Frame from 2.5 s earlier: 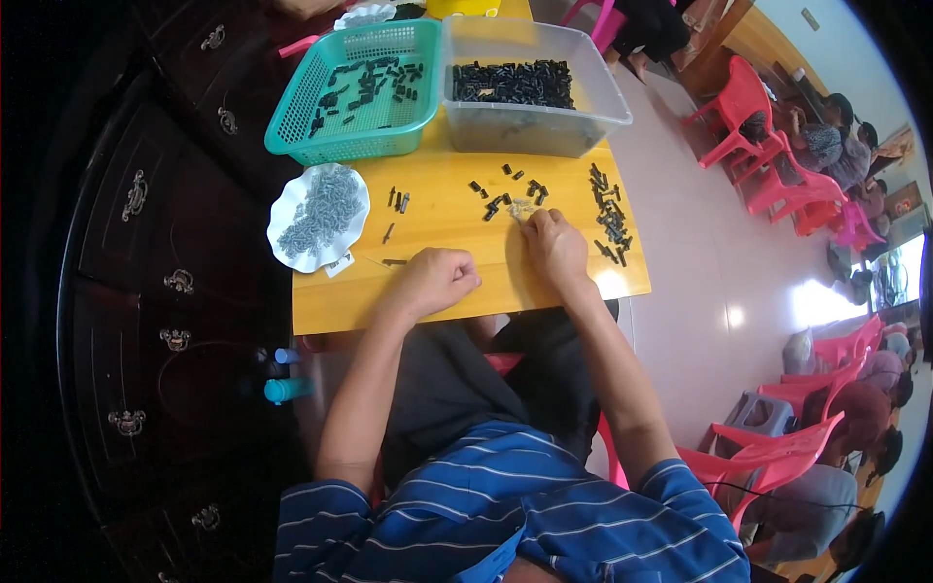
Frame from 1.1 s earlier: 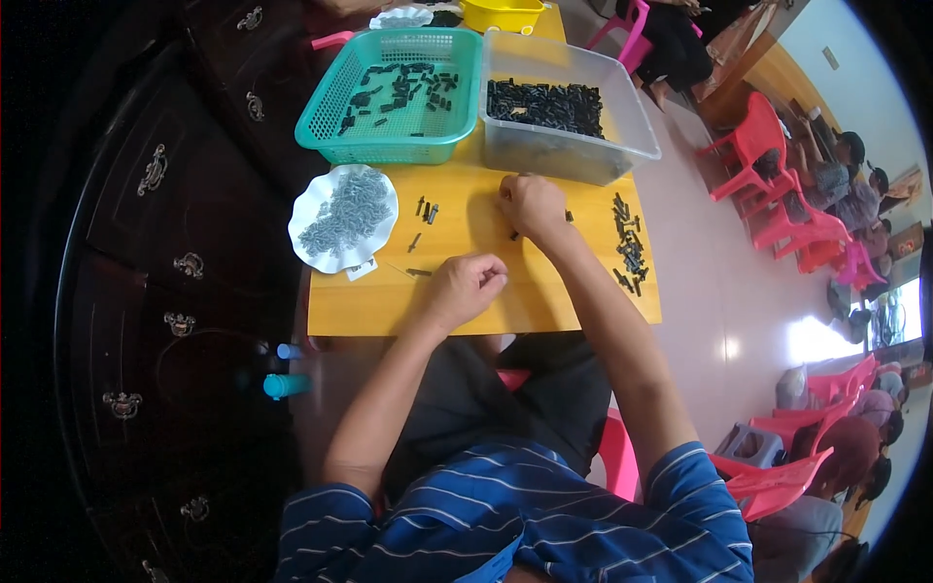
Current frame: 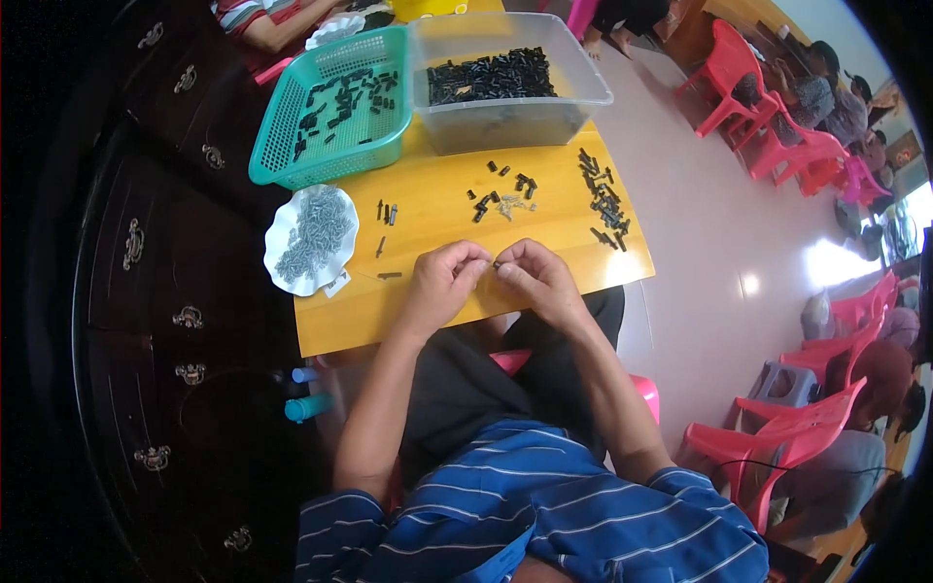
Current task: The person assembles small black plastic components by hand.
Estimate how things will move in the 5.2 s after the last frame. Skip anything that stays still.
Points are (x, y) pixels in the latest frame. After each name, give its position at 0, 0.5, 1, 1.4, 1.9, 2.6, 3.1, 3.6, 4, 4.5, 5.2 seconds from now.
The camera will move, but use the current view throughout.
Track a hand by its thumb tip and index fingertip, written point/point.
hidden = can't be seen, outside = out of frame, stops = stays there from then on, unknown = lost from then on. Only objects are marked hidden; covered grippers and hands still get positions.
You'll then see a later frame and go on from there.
small black plastic tube: (496, 264) (492, 267) (491, 266) (493, 267) (493, 268) (493, 270) (496, 269) (498, 271) (503, 278) (499, 285) (499, 277)
small black plastic piece: (471, 194) (471, 194) (471, 194) (471, 194) hidden hidden (491, 265) (494, 268) (503, 273) (501, 281) (500, 273)
left hand: (482, 265)/(483, 261) (480, 264)/(484, 263) (479, 265)/(484, 250) (464, 204)/(468, 188) (452, 206)/(451, 205) (475, 261)/(479, 255) (481, 264)/(485, 259) (482, 266)/(487, 262) (485, 266)/(491, 263) (487, 273)/(495, 271) (482, 275)/(496, 261)

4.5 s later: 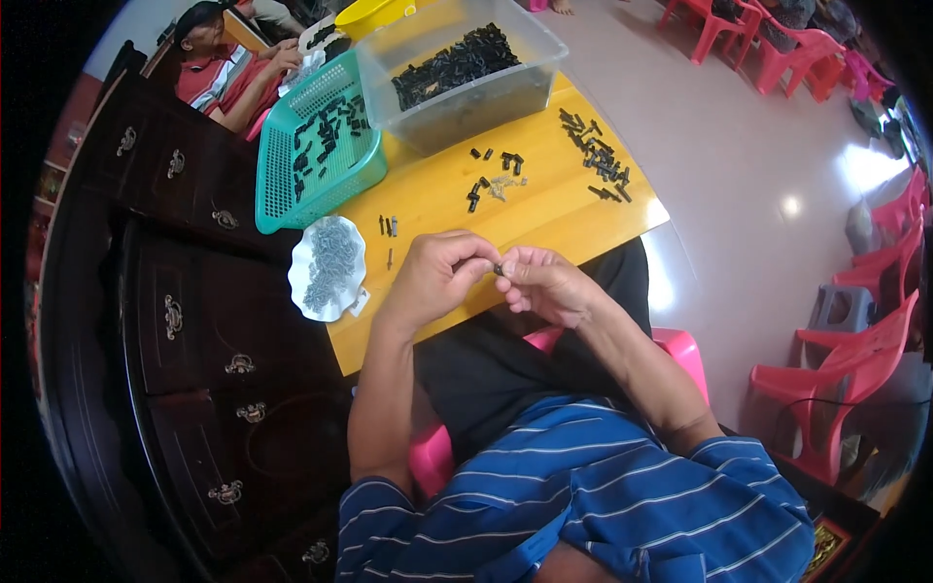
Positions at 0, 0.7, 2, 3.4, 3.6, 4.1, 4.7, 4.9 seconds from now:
small black plastic tube: (499, 270) (493, 263) (494, 266) (489, 262) (488, 262) (430, 208) hidden hidden
left hand: (483, 261)/(491, 257) (477, 264)/(487, 248) (483, 260)/(471, 269) (492, 273)/(487, 250) (487, 269)/(483, 256) (435, 220)/(424, 201) (336, 114)/(330, 108) (377, 77)/(381, 74)
right hand: (510, 262)/(502, 268) (505, 262)/(494, 260) (503, 265)/(502, 268) (498, 257)/(494, 263) (495, 254)/(489, 263) (478, 205)/(479, 205) (492, 104)/(486, 101) (507, 115)/(501, 114)

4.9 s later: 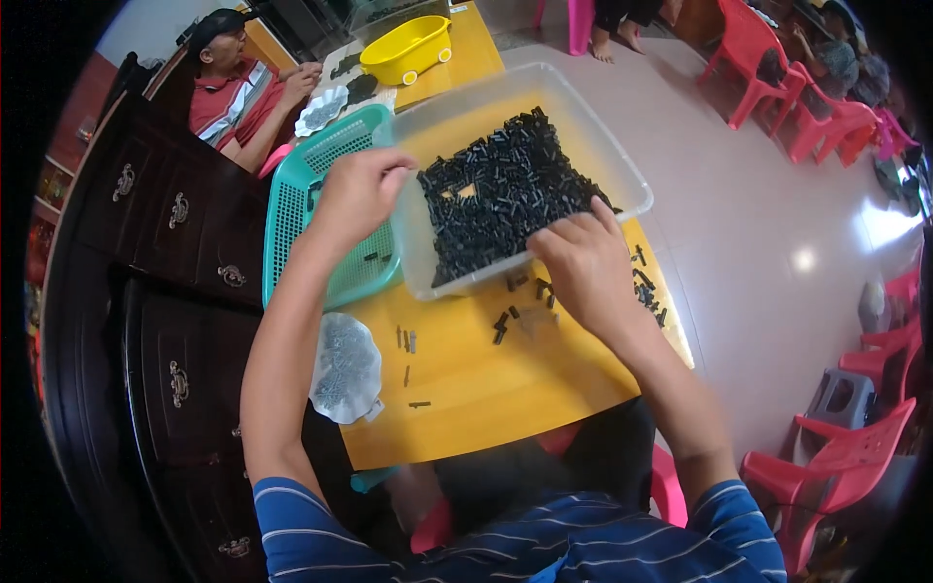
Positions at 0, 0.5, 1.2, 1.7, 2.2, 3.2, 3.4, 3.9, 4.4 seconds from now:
left hand: (404, 171)/(408, 164) (454, 193)/(461, 192) (457, 186)/(471, 187) (472, 177)/(479, 173) (480, 178)/(486, 175) (441, 171)/(441, 169) (439, 180)/(438, 182) (479, 171)/(492, 164) (478, 174)/(486, 169)
right hand: (552, 252)/(546, 250) (554, 267)/(545, 265) stops

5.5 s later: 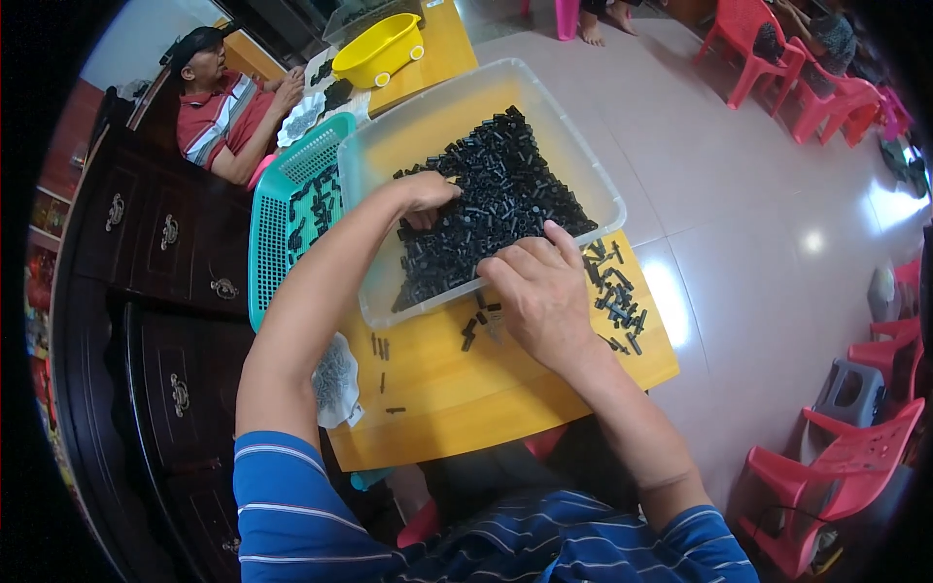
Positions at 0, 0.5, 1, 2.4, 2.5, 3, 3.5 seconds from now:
large handful of black plastic parts: hidden hidden (474, 229) (416, 363) (431, 356) (434, 364) (436, 372)
left hand: (458, 195)/(445, 209) (497, 216)/(470, 215) (491, 218)/(481, 208) (426, 346)/(431, 348) (440, 346)/(442, 346) (453, 360)/(446, 344) (453, 367)/(433, 348)
right hand: (508, 282)/(496, 271) (509, 274)/(497, 273) (507, 272)/(497, 271) (436, 383)/(442, 343) (444, 371)/(450, 333) (445, 365)/(446, 336) (457, 358)/(453, 330)

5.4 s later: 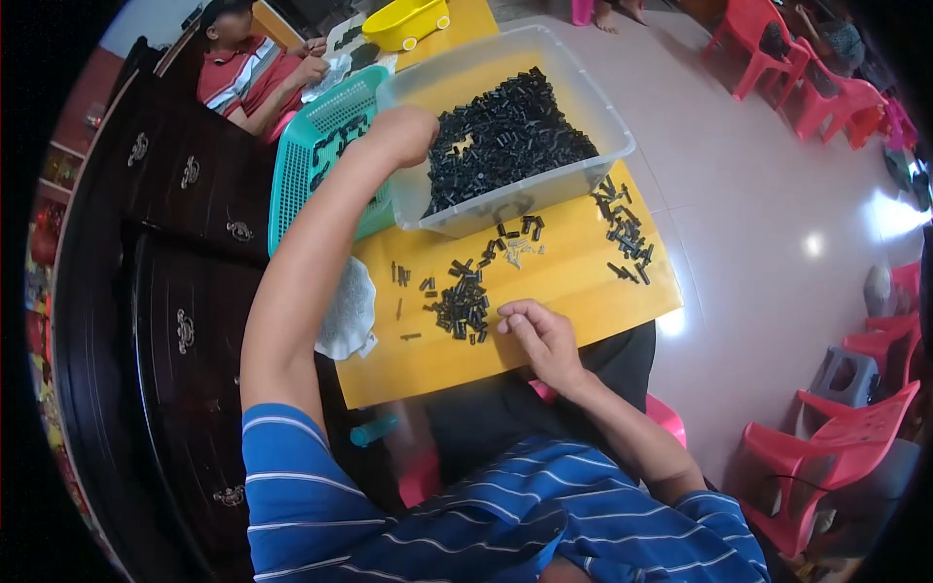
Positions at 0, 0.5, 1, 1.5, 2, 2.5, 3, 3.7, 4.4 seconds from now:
left hand: (420, 141)/(426, 139) (429, 151)/(431, 147) (426, 141)/(430, 143) (432, 151)/(431, 152) (445, 159)/(439, 161) (477, 168)/(445, 174) (467, 171)/(453, 169) (475, 159)/(472, 151) (475, 119)/(478, 117)
right hand: (516, 319)/(504, 314) (509, 325)/(499, 320) (508, 325)/(499, 321) (507, 322)/(498, 317) (424, 282)/(417, 274) (418, 264)/(417, 245) (429, 268)/(426, 253) (441, 277)/(435, 269) (464, 265)/(451, 270)

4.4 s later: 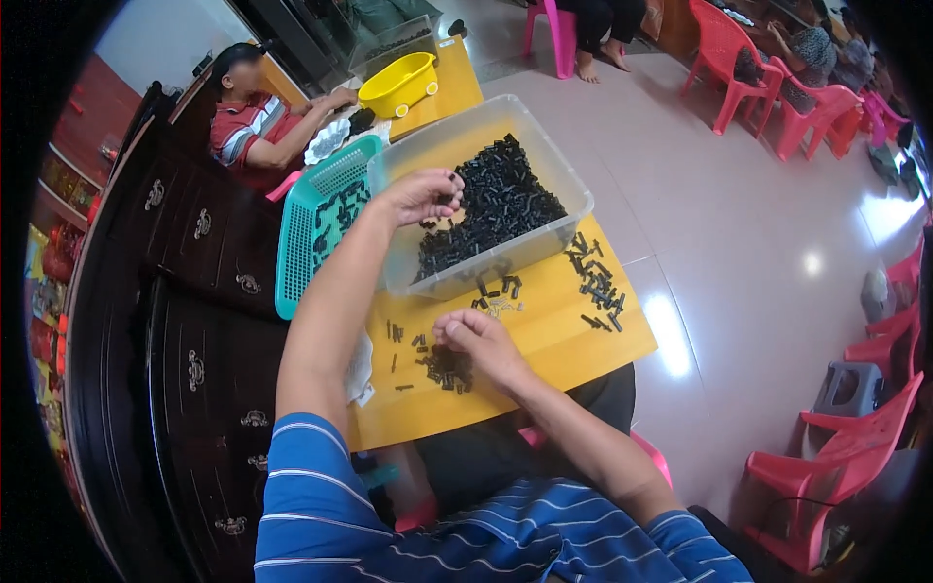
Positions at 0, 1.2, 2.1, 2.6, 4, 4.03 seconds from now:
small handful of black plastic parts: (445, 198) (456, 363) (464, 364) (460, 365) (477, 370) (482, 370)
left hand: (457, 188)/(460, 186) (432, 353)/(455, 336) (430, 358)/(456, 330) (426, 356)/(448, 325) (399, 267)/(404, 255) (396, 250)/(400, 240)
right hand: (449, 323)/(438, 327) (474, 323)/(447, 331) (482, 329)/(450, 336) (482, 327)/(440, 334) (483, 341)/(465, 347) (482, 344)/(468, 349)

